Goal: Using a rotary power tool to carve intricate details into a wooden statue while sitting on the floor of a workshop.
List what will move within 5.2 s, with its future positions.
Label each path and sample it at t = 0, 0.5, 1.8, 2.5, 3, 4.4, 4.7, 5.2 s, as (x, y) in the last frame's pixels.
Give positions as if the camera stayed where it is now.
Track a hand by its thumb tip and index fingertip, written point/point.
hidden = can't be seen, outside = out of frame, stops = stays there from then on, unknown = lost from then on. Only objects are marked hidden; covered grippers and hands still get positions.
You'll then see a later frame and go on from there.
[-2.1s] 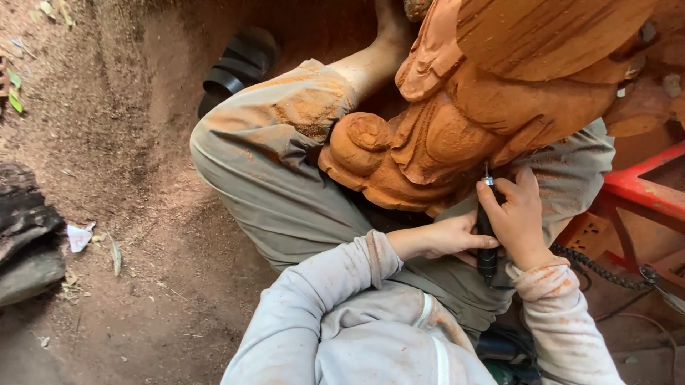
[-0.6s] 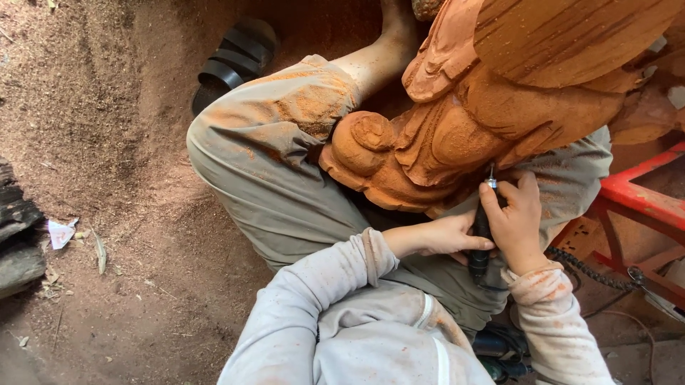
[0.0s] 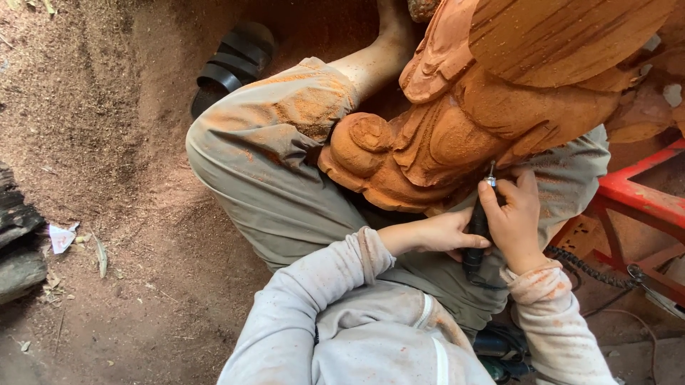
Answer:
black rotary carving tool: (478, 228) (480, 229) (478, 230) (475, 226) (465, 230) (485, 213) stops
left hand: (488, 246)/(488, 227) (491, 248)/(489, 227) (489, 248)/(489, 230) (486, 241)/(486, 225) (470, 250)/(468, 233) (496, 238)/(491, 217) stops
right hand: (481, 183)/(490, 200) (483, 185)/(491, 199) (477, 184)/(489, 203) (474, 180)/(485, 197) (468, 192)/(478, 210) (481, 190)/(483, 192) stops

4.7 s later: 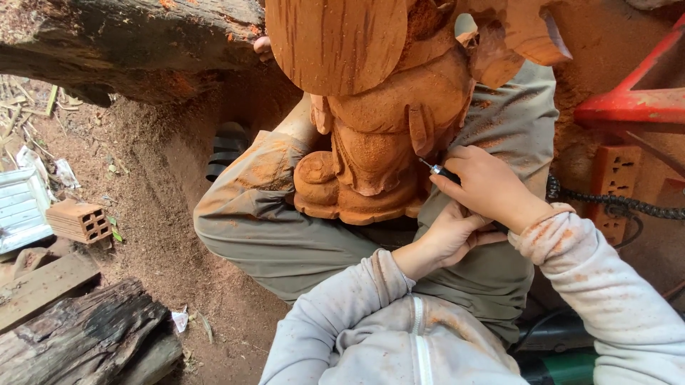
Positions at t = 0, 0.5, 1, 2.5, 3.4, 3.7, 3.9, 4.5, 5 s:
black rotary carving tool: (468, 194) (467, 194) (470, 197) (432, 214) (432, 216) (434, 212) (434, 208) (429, 212) (428, 213)
left hand: (495, 214)/(492, 191) (491, 215)/(491, 192) (489, 220)/(479, 189) (444, 237)/(441, 206) (445, 237)/(440, 205) (444, 234)/(443, 204) (444, 229)/(442, 201) (441, 232)/(436, 202) (438, 234)/(435, 200)
right hand: (436, 178)/(453, 176) (435, 176)/(453, 178) (439, 170)/(454, 179) (415, 179)/(437, 192) (413, 179)/(435, 194) (416, 176)/(431, 186) (414, 172)/(430, 182) (406, 176)/(422, 183) (404, 176)/(425, 185)

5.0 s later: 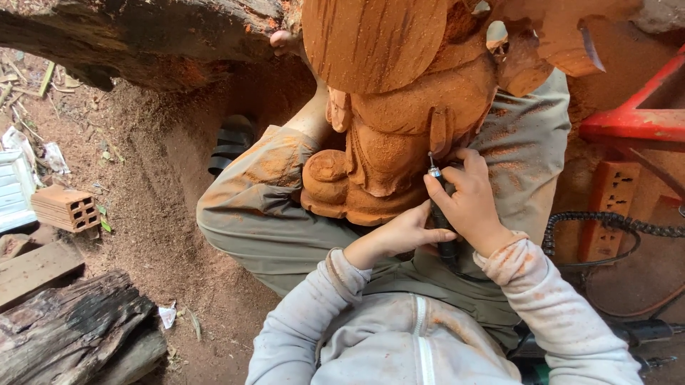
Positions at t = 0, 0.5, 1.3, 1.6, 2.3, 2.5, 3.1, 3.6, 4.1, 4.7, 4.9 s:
left hand: (450, 237)/(446, 203) (449, 238)/(449, 206) (451, 235)/(450, 205) (451, 235)/(450, 201) (456, 237)/(456, 203) (459, 236)/(459, 203) (460, 236)/(458, 206) (462, 234)/(460, 206) (466, 238)/(465, 203) (459, 237)/(458, 203) (458, 234)/(457, 201)

